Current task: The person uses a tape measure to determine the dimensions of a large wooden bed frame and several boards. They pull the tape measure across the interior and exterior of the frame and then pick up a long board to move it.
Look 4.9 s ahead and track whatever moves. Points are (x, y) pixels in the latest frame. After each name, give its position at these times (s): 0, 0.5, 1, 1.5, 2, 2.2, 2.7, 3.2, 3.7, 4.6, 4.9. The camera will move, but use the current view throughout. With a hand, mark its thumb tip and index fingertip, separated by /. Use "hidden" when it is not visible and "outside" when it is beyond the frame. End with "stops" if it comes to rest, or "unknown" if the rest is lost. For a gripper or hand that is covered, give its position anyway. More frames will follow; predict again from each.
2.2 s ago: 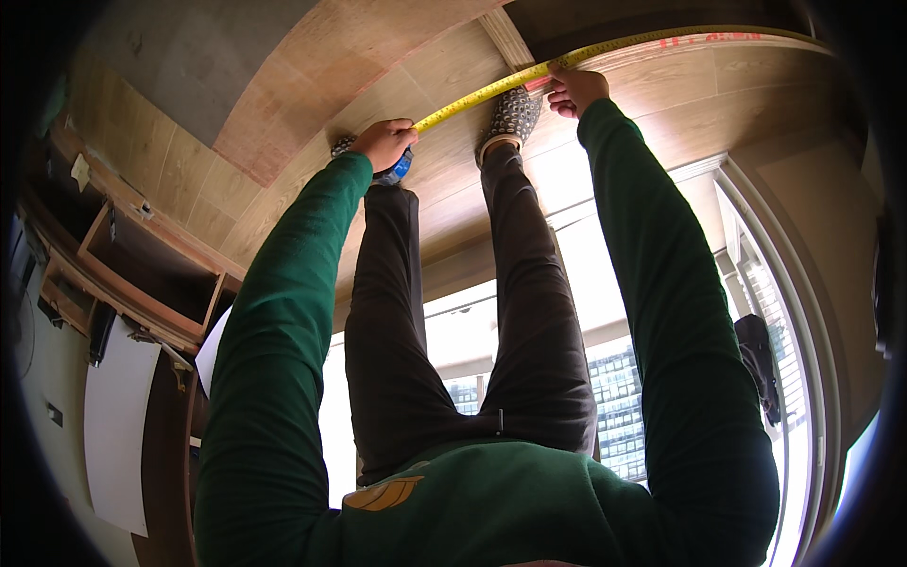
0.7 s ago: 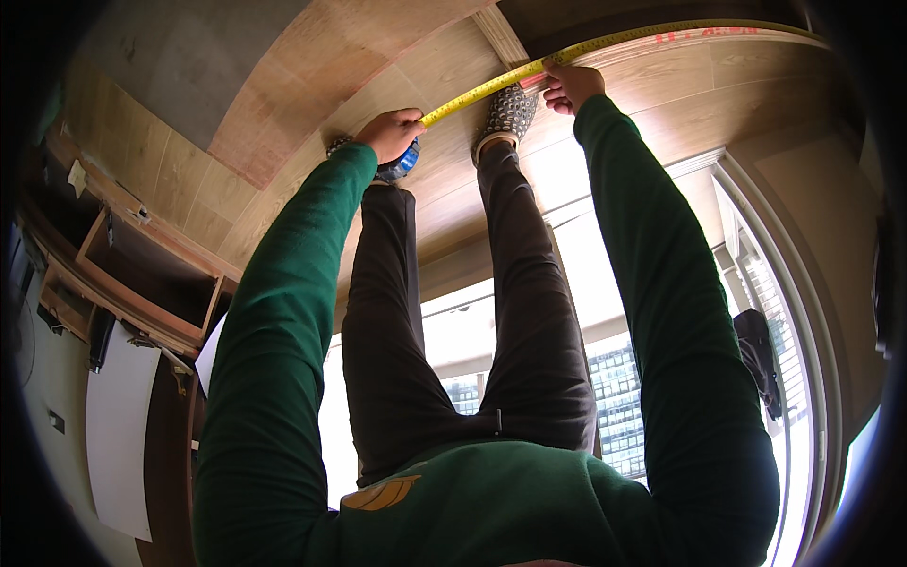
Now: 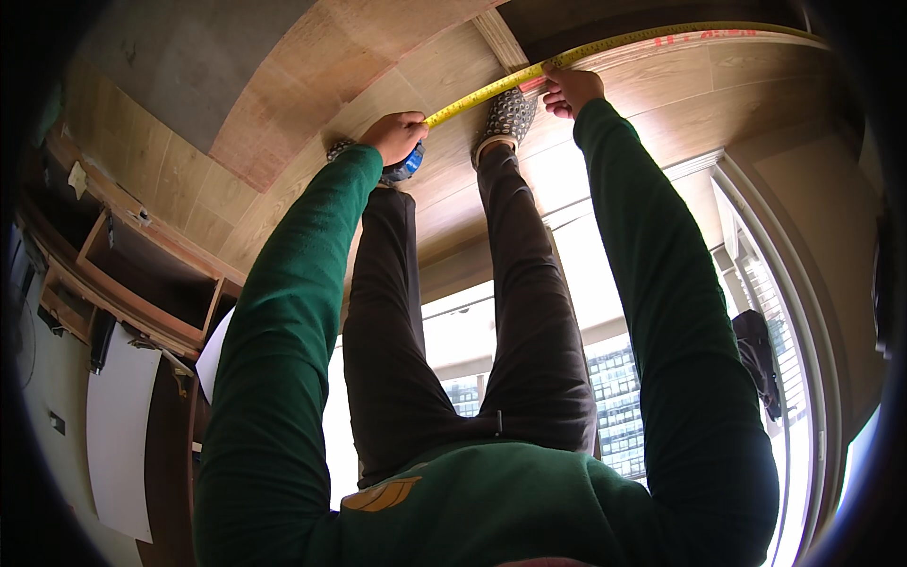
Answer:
blue tape measure with yellow blade: (405, 163) (407, 163) (407, 162) (406, 162) (411, 163) (417, 170) (421, 256) (456, 308) (490, 321) (470, 354) (535, 376)
left hand: (426, 128)/(420, 132) (425, 128)/(420, 133) (425, 127)/(421, 132) (423, 128)/(418, 131) (426, 131)/(422, 136) (429, 140)/(426, 146) (442, 225)/(437, 225) (473, 297)/(473, 283) (526, 313)/(501, 287) (563, 523)/(535, 471) (649, 515)/(628, 451)
right hand: (542, 64)/(549, 87) (545, 65)/(549, 87) (546, 65)/(550, 88) (545, 64)/(549, 87) (548, 66)/(549, 88) (551, 67)/(547, 88) (615, 149)/(579, 154) (633, 307)/(627, 313) (778, 270)/(729, 209) unknown

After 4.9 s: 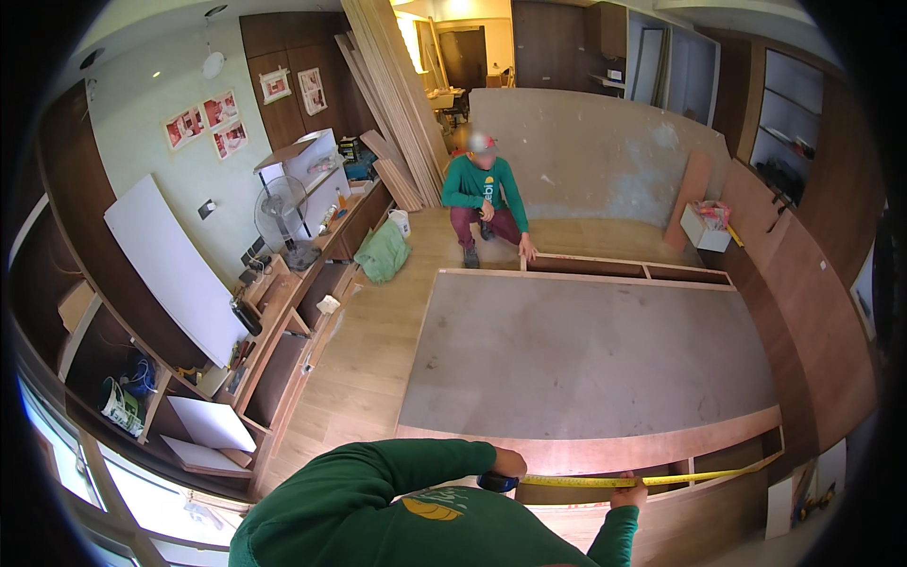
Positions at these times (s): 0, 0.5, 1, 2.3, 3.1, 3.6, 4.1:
blue tape measure with yellow blade: (497, 482) (487, 480) (516, 483) (487, 475) (525, 478) (608, 514) (714, 505)
left hand: (516, 480)/(512, 480) (509, 479)/(505, 478) (546, 477)/(538, 483) (518, 472)/(510, 474) (549, 477)/(536, 486) (538, 499)/(531, 502) (676, 488)/(662, 500)
right hand: (640, 477)/(635, 473) (649, 471)/(642, 468) (684, 461)/(680, 457) (641, 484)/(638, 481) (642, 476)/(638, 477) (720, 473)/(715, 473) (724, 485)/(721, 484)

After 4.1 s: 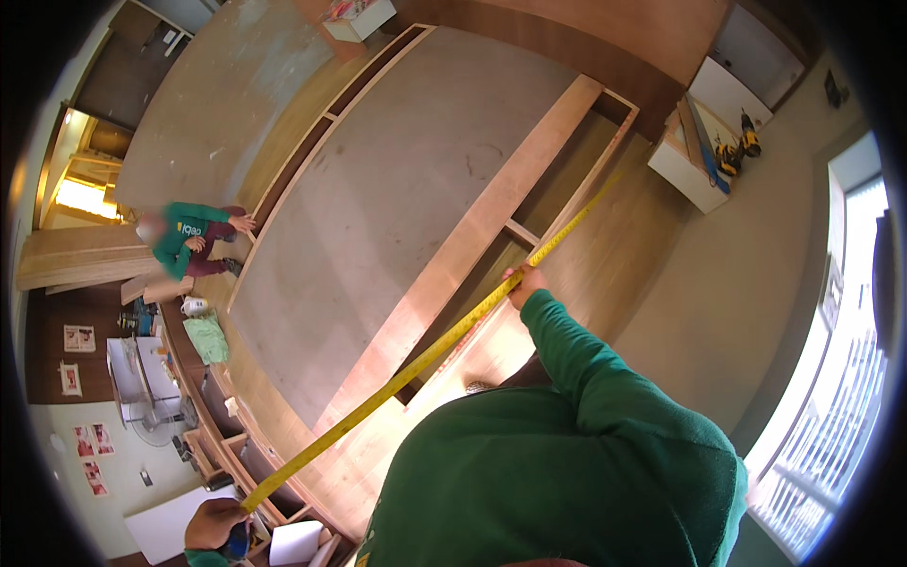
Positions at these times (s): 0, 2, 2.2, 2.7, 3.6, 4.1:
blue tape measure with yellow blade: (237, 540) (519, 384) (581, 340) (622, 260) (628, 254) (636, 286)
left hand: (242, 513)/(248, 520) (509, 408)/(510, 420) (572, 333)/(567, 358) (610, 277)/(611, 298) (591, 341)/(595, 365) (608, 329)/(596, 349)
right hand: (527, 262)/(521, 265) (593, 118)/(590, 120) (605, 146)/(602, 150) (606, 129)/(605, 135) (611, 113)/(607, 119) (606, 109)/(603, 115)

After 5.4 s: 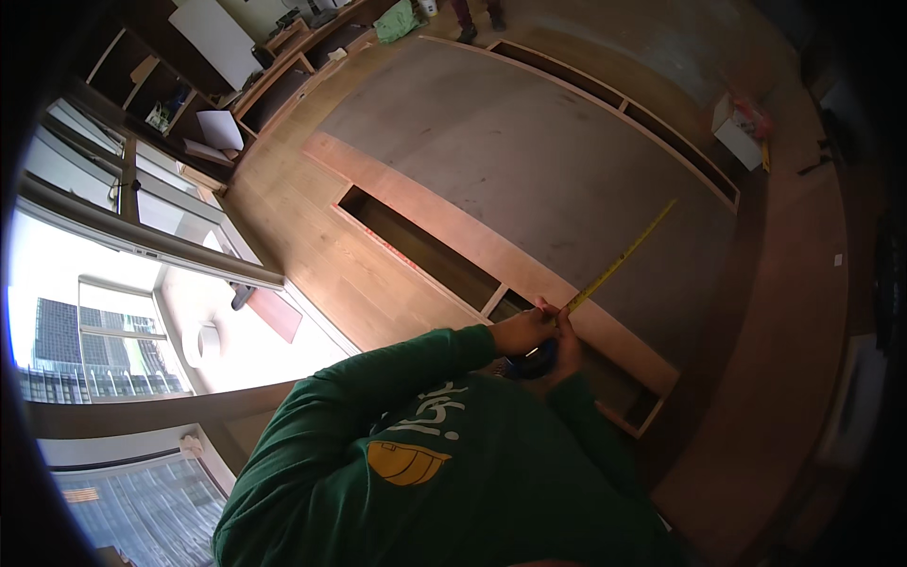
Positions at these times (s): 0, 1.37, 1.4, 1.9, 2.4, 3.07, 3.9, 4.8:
blue tape measure with yellow blade: (533, 361) (387, 275) (390, 273) (394, 266) (383, 273) (388, 276) (398, 279) (397, 290)
left hand: (557, 331)/(553, 314) (368, 266)/(387, 277) (366, 266)/(386, 278) (363, 267)/(377, 282) (348, 253)/(367, 283) (342, 232)/(355, 271) (345, 236)/(353, 273) (344, 247)/(354, 283)
right hand: (569, 310)/(546, 307) (425, 228)/(407, 247) (425, 229)/(407, 248) (413, 223)/(402, 244) (397, 220)/(389, 244) (397, 223)/(386, 248) (406, 230)/(394, 253) (398, 234)/(388, 261)

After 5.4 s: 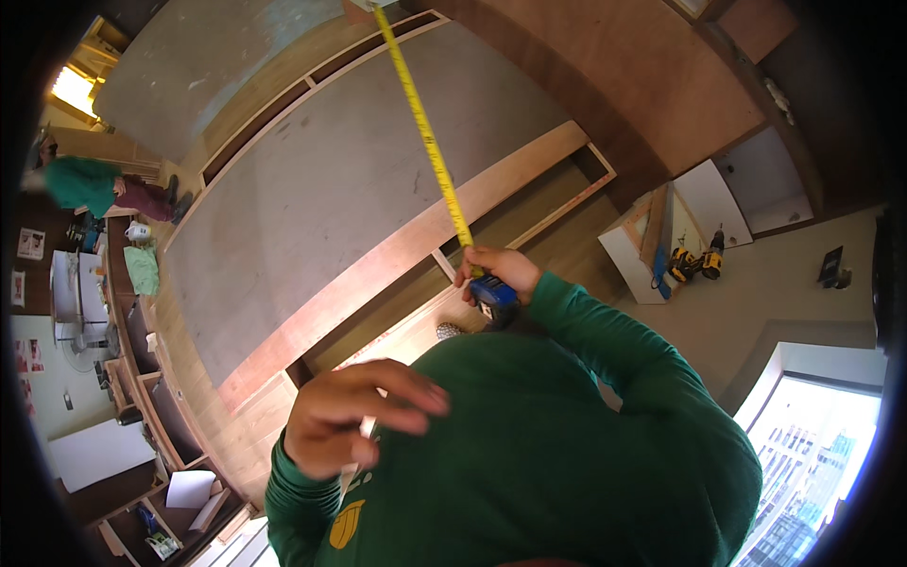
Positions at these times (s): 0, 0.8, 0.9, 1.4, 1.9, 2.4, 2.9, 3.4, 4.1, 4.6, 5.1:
blue tape measure with yellow blade: (493, 298) (500, 278) (491, 277) (492, 256) (449, 406) (486, 456) (408, 457) (307, 442) (212, 523) (201, 450) (169, 439)
black and yellow pencil: hidden hidden hidden hidden hidden hidden hidden (301, 322) (401, 274) (256, 386) (244, 365)
left hand: (369, 455)/(425, 424) (433, 240)/(446, 240) (446, 224)/(462, 228) (469, 204)/(484, 223) (425, 377)/(445, 384) (455, 438)/(473, 439) (384, 433)/(400, 439) (290, 401)/(305, 413) (228, 504)/(235, 513) (214, 435)/(218, 444) (181, 429)/(185, 435)
right hand: (472, 250)/(473, 274) (491, 230)/(482, 248) (476, 226)/(469, 244) (569, 270)/(571, 279) (624, 264)/(619, 267) (605, 266)/(596, 262) (552, 297)/(548, 291) (299, 332)/(304, 337) (383, 229)/(382, 236) (254, 357)/(251, 359) (245, 334)/(244, 337)

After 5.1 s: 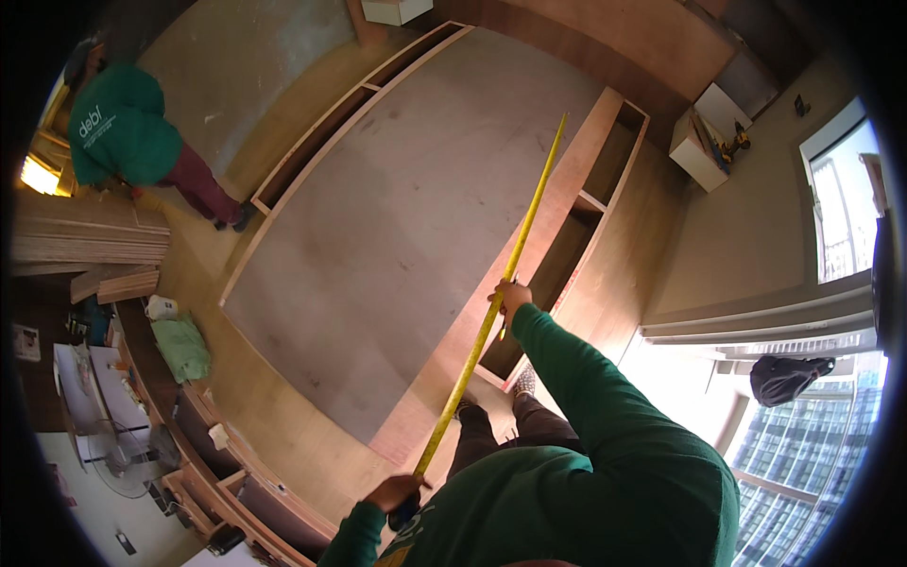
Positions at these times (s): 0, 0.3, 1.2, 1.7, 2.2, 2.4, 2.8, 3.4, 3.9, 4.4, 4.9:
blue tape measure with yellow blade: (404, 512) (376, 547) (440, 521) (447, 513) (455, 500) (460, 501) (457, 502) (458, 505) (459, 506) (461, 511) (460, 525)
black and yellow pencil: (505, 325) (506, 313) (586, 343) (610, 365) (622, 354) (622, 355) (616, 355) (617, 357) (611, 360) (593, 347) (557, 324)
left hand: (422, 480)/(427, 488) (387, 511)/(392, 521) (454, 478)/(454, 487) (463, 473)/(465, 482) (478, 460)/(472, 467) (484, 462)/(474, 469) (470, 468)/(477, 472) (473, 469)/(474, 472) (476, 467)/(474, 472) (487, 467)/(483, 473) (492, 481)/(492, 485)
right hand: (503, 279)/(499, 286) (508, 271)/(502, 278) (572, 323)/(569, 331) (604, 369)/(602, 373) (615, 357)/(613, 361) (615, 359)/(613, 363) (612, 360)/(609, 366) (610, 364)/(609, 367) (600, 351)/(598, 355) (585, 314)/(574, 328) (563, 279)/(556, 288)

